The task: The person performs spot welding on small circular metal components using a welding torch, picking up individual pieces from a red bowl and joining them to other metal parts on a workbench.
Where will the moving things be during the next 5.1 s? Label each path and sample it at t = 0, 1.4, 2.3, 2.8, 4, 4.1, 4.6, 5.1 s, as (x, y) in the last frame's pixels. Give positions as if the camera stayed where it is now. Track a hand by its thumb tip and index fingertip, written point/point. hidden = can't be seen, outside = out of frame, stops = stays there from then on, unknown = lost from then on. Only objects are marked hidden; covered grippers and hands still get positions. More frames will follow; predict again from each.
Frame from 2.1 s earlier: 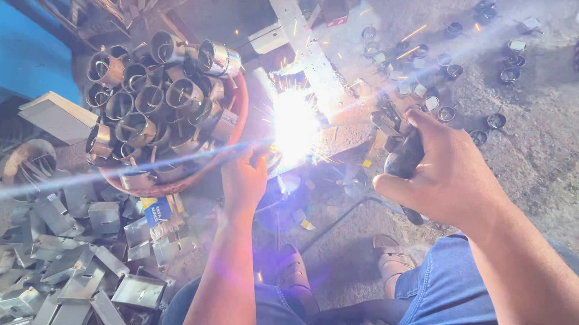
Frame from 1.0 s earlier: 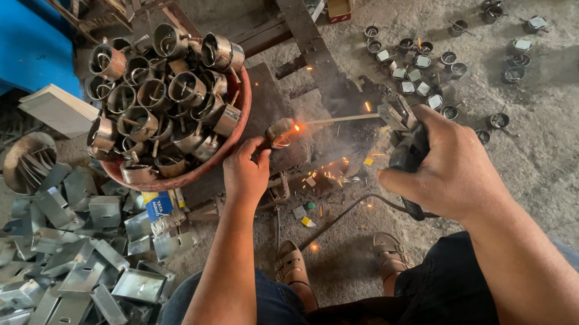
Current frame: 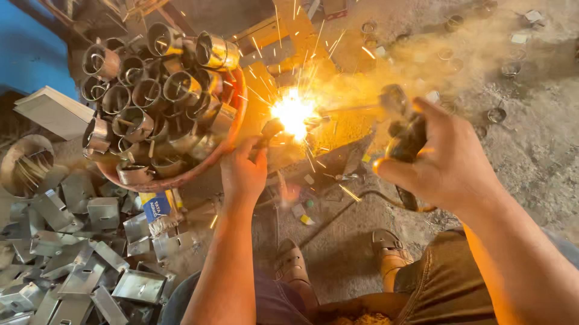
welding electrode holder with rod: (405, 140) (459, 133) (434, 137) (379, 160) (401, 141) (399, 141) (401, 143) (396, 149)
metal ring with pin: (274, 131) (429, 63) (429, 63) hidden hidden hidden hidden hidden
metal ring with pin: (101, 61) (101, 61) (104, 88) (231, 156) (275, 141) stops
left hand: (264, 150)/(258, 139) (291, 111)/(280, 93) (105, 93)/(105, 99) (219, 163)/(225, 163) (261, 153)/(258, 151) (262, 153)/(258, 149) stops
right hand: (385, 167)/(394, 130) (459, 116)/(467, 112) (425, 124)/(433, 128) (403, 146)/(377, 121) (382, 169)/(398, 143) (381, 170)/(397, 147) (386, 175)/(402, 153) (377, 175)/(398, 147)

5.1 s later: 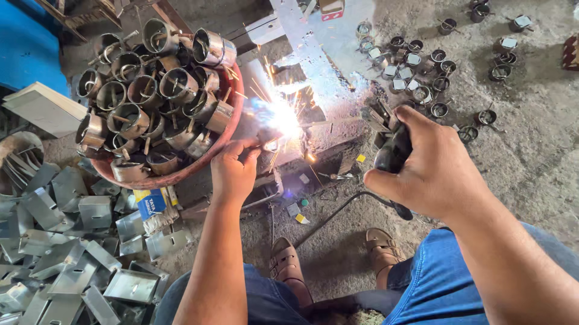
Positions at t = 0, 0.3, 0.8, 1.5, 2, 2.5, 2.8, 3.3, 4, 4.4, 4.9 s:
welding electrode holder with rod: (394, 146) (392, 146) (392, 143) (390, 144) (389, 145) (412, 127) (421, 119) (454, 135) (434, 144) stops
metal ring with pin: (270, 136) (270, 136) (271, 137) (271, 137) (272, 136) (273, 135) (273, 136) (338, 110) hidden hidden hidden
metal ring with pin: (108, 47) (108, 47) (108, 47) (108, 47) (108, 47) (108, 47) (108, 47) (108, 47) (108, 47) (104, 74) (104, 78)
left hand: (258, 151)/(255, 144) (255, 149)/(256, 141) (252, 146)/(252, 136) (257, 149)/(256, 140) (256, 149)/(254, 143) (256, 150)/(254, 144) (262, 150)/(259, 150) (331, 108)/(325, 89) (108, 76)/(107, 79) (121, 89)/(117, 86) (118, 88)/(113, 85)
right hand: (375, 172)/(395, 145) (376, 173)/(391, 143) (377, 173)/(393, 145) (376, 173)/(391, 131) (369, 173)/(389, 114) (385, 153)/(404, 129) (390, 143)/(412, 113) (445, 125)/(459, 113) (438, 125)/(438, 129) (434, 127)/(441, 126) (426, 126)/(438, 118)

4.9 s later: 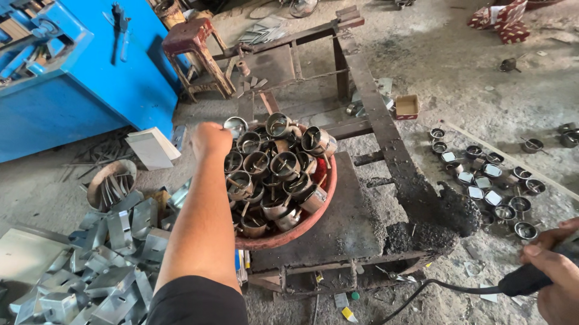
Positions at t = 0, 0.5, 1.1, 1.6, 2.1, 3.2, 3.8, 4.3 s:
welding electrode holder with rod: (536, 276) (535, 275) (532, 271) (544, 247) (530, 265) (517, 269) (510, 267) (513, 261)
metal ring with pin: (235, 128) (230, 113) (223, 100) (377, 224) (387, 207) (389, 207) (393, 215) (386, 207)
left hand: (228, 131)/(225, 128) (220, 118)/(216, 118) (210, 109)/(208, 107) (350, 229)/(343, 224) (344, 215)/(344, 208) (344, 210)/(344, 201) (344, 213)/(346, 203) (343, 212)/(337, 203)
right hand: (530, 250)/(549, 246) (532, 246)/(554, 238) (516, 249)/(533, 234) (505, 254)/(531, 229) (496, 280)/(526, 269) (492, 288)/(504, 260) (490, 287)/(509, 261) (494, 282)/(519, 266)

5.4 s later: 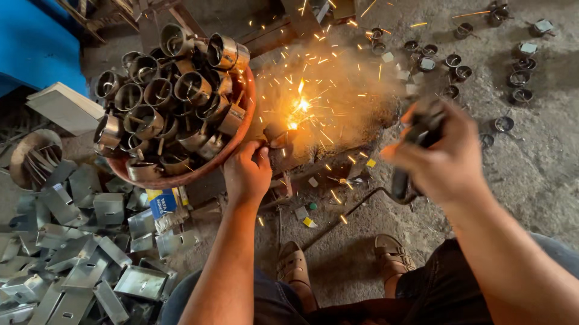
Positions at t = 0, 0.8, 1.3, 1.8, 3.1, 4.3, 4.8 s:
welding electrode holder with rod: (416, 144) (476, 129) (472, 131) (484, 124) (440, 135) (394, 165) (389, 163)
metal ring with pin: (279, 135) (413, 37) hidden hidden hidden hidden hidden
metal ring with square plate: hidden hidden (190, 77) (201, 67) (291, 143) stops
left hand: (265, 149)/(260, 144) (347, 79)/(324, 42) (233, 83)/(216, 81) (222, 81)/(218, 78) (271, 153)/(271, 144) (265, 153)/(267, 142) (265, 149)/(268, 139)
right hand: (398, 151)/(412, 128) (512, 92)/(502, 100) (507, 101)/(495, 114) (507, 93)/(516, 93) (425, 124)/(441, 102) (376, 186)/(397, 165) (371, 185)/(392, 155)

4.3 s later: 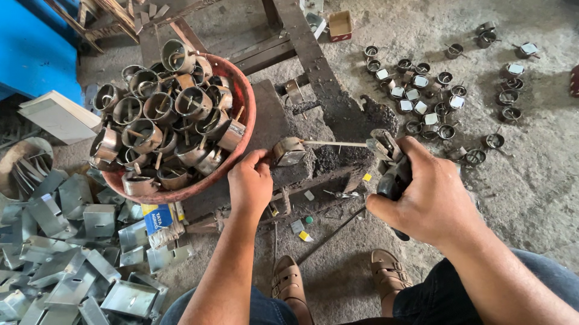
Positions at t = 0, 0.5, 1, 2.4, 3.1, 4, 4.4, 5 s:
welding electrode holder with rod: (394, 176) (389, 174) (392, 170) (408, 158) (480, 130) (552, 115) (550, 115) (539, 112)
metal ring with square plate: (289, 152) (287, 149) (288, 148) (289, 149) (316, 181) hidden hidden hidden
metal ring with pin and square plate: (291, 90) (291, 90) (291, 90) (291, 90) (291, 90) hidden hidden (272, 95)
left hand: (264, 162)/(266, 151) (264, 158)/(267, 148) (264, 156)/(265, 148) (263, 161)/(261, 151) (305, 163)/(316, 154) (306, 86)/(281, 91) (290, 95)/(282, 93) (264, 97)/(248, 84)
right hand: (376, 197)/(397, 176) (371, 196)/(392, 167) (376, 193)/(395, 170) (387, 175)/(406, 158) (439, 137)/(475, 123) (520, 113)/(562, 91) (512, 117)/(556, 93) (505, 107)/(548, 90)

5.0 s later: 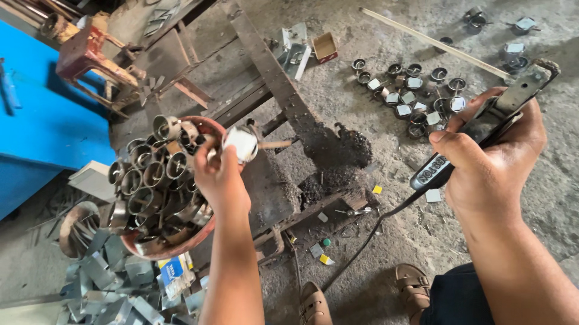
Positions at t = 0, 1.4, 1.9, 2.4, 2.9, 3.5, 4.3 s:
welding electrode holder with rod: (475, 131) (439, 149) (406, 171) (379, 186) (369, 196) (360, 204) (367, 193)
metal ring with pin and square plate: (241, 144) (277, 186) (279, 186) (268, 179) stops
left hand: (232, 149)/(217, 139) (255, 199)/(255, 197) (271, 194)/(269, 196) (262, 197)/(257, 196) (257, 198)/(254, 188) stops
right hand: (441, 131)/(479, 108) (408, 154)/(436, 131) (377, 180)/(400, 154) (361, 207)/(375, 174) (357, 218)/(371, 198) (349, 224)/(362, 200) (352, 213)/(362, 184)

